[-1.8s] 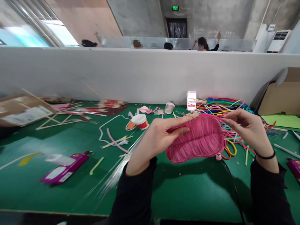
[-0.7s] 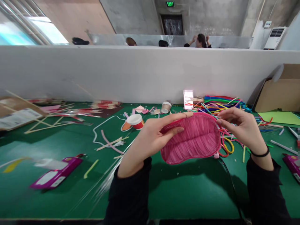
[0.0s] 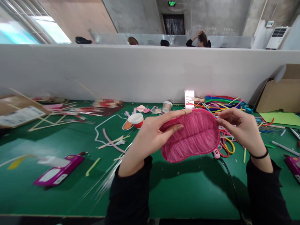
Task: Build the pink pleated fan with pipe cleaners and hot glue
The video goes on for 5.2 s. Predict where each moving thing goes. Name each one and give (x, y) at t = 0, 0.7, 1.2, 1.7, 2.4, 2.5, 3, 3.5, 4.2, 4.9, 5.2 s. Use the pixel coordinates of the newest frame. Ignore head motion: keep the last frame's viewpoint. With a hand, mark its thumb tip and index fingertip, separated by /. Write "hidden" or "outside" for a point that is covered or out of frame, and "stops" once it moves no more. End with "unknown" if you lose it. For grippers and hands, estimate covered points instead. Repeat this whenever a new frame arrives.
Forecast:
pink pleated fan with wooden stick: (192, 135) (189, 132) (189, 133) (188, 130) (189, 130) (189, 130) (189, 130) (189, 127) (210, 128) (214, 134) (214, 134)
left hand: (183, 123)/(188, 112) (178, 121)/(183, 107) (178, 122)/(183, 108) (176, 121)/(181, 107) (178, 122)/(183, 109) (178, 122)/(182, 109) (179, 122)/(183, 108) (178, 121)/(184, 108) (199, 123)/(195, 105) (213, 109)/(213, 109) (210, 109)/(210, 106)
right hand: (216, 120)/(218, 118) (239, 109)/(234, 106) (224, 114)/(217, 113) (223, 118)/(218, 117) (220, 120)/(216, 120) (219, 121)/(215, 120) (220, 121)/(213, 119) (219, 119)/(213, 116) (220, 122)/(223, 105) (231, 132)/(226, 110) (231, 133)/(226, 111)

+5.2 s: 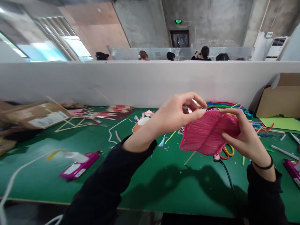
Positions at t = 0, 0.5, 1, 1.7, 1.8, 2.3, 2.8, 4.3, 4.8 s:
left hand: (205, 111)/(206, 109) (206, 110)/(212, 109) (204, 111)/(206, 108) (205, 111)/(208, 108) (205, 111)/(208, 108) (206, 111)/(208, 108) (206, 110)/(208, 109) (204, 109)/(202, 103) (203, 110)/(200, 105)

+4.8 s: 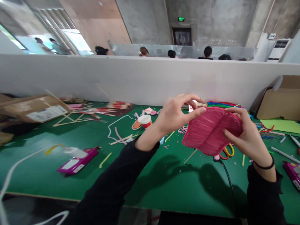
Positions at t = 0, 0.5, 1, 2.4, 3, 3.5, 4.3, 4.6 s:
left hand: (207, 109)/(204, 105) (203, 109)/(202, 101) (200, 111)/(199, 96) (198, 112)/(194, 104) (197, 114)/(199, 110) (197, 115)/(201, 113) (206, 113)/(212, 110) (205, 115)/(212, 110)
right hand: (226, 129)/(224, 113) (226, 129)/(224, 112) (226, 129)/(224, 112) (225, 129)/(224, 112) (225, 130)/(224, 112) (225, 130)/(224, 112) (222, 131)/(223, 110) (218, 129)/(221, 111)

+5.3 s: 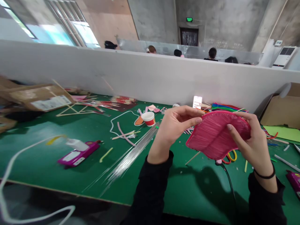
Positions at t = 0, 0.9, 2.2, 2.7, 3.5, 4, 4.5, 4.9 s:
left hand: (205, 120)/(203, 114) (204, 117)/(208, 114) (214, 114)/(205, 97) (220, 112)/(211, 94) (229, 115)/(228, 99) (229, 115)/(227, 100) (234, 117)/(237, 103) (238, 121)/(249, 106)
right hand: (229, 126)/(233, 114) (229, 126)/(232, 115) (229, 128)/(231, 116) (231, 127)/(230, 116) (230, 129)/(231, 118) (227, 130)/(230, 116) (228, 127)/(231, 134) (228, 127)/(228, 131)

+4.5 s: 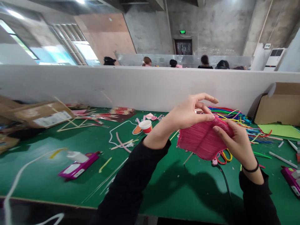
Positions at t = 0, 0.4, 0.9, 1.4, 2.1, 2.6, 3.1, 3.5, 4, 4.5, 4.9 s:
pink pleated fan with wooden stick: (205, 137) (204, 136) (206, 131) (214, 118) (181, 106) (182, 106) (191, 116) (197, 133) (199, 138) (198, 144) (197, 145)
left hand: (216, 118)/(219, 105) (217, 120)/(226, 107) (203, 102)/(203, 92) (178, 110)/(178, 107) (170, 107)/(169, 104) (174, 109)/(172, 108) (178, 109)/(177, 108) (192, 120)/(192, 120) (196, 123)/(197, 122) (199, 128)/(203, 128) (200, 130)/(203, 129)
right hand: (213, 127)/(218, 133) (213, 127)/(215, 131) (219, 119)/(221, 125) (234, 112)/(232, 116) (205, 124)/(207, 118) (192, 130)/(192, 134) (210, 124)/(212, 119) (210, 122)/(207, 123) (218, 120)/(216, 122) (213, 121)/(211, 121) (211, 123)/(210, 122)

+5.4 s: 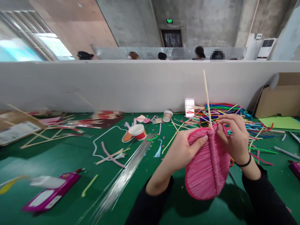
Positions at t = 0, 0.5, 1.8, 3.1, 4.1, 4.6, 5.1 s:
pink pleated fan with wooden stick: (209, 162) (208, 160) (202, 180) (198, 152) (135, 124) (132, 134) (106, 136)
pink hot glue gun: (228, 170) (228, 170) (228, 170) (228, 170) (215, 153) (216, 138) (200, 141)
left hand: (209, 136)/(214, 132) (208, 136)/(213, 132) (205, 148)/(211, 144) (189, 130)/(200, 130) (111, 116)/(100, 102) (84, 110)/(85, 99) (48, 127)/(54, 110)
right hand: (219, 125)/(217, 125) (227, 121)/(225, 121) (221, 136)/(224, 140) (214, 139)/(213, 132) (214, 162)/(220, 159) (216, 148)/(218, 147) (201, 146)/(202, 144)

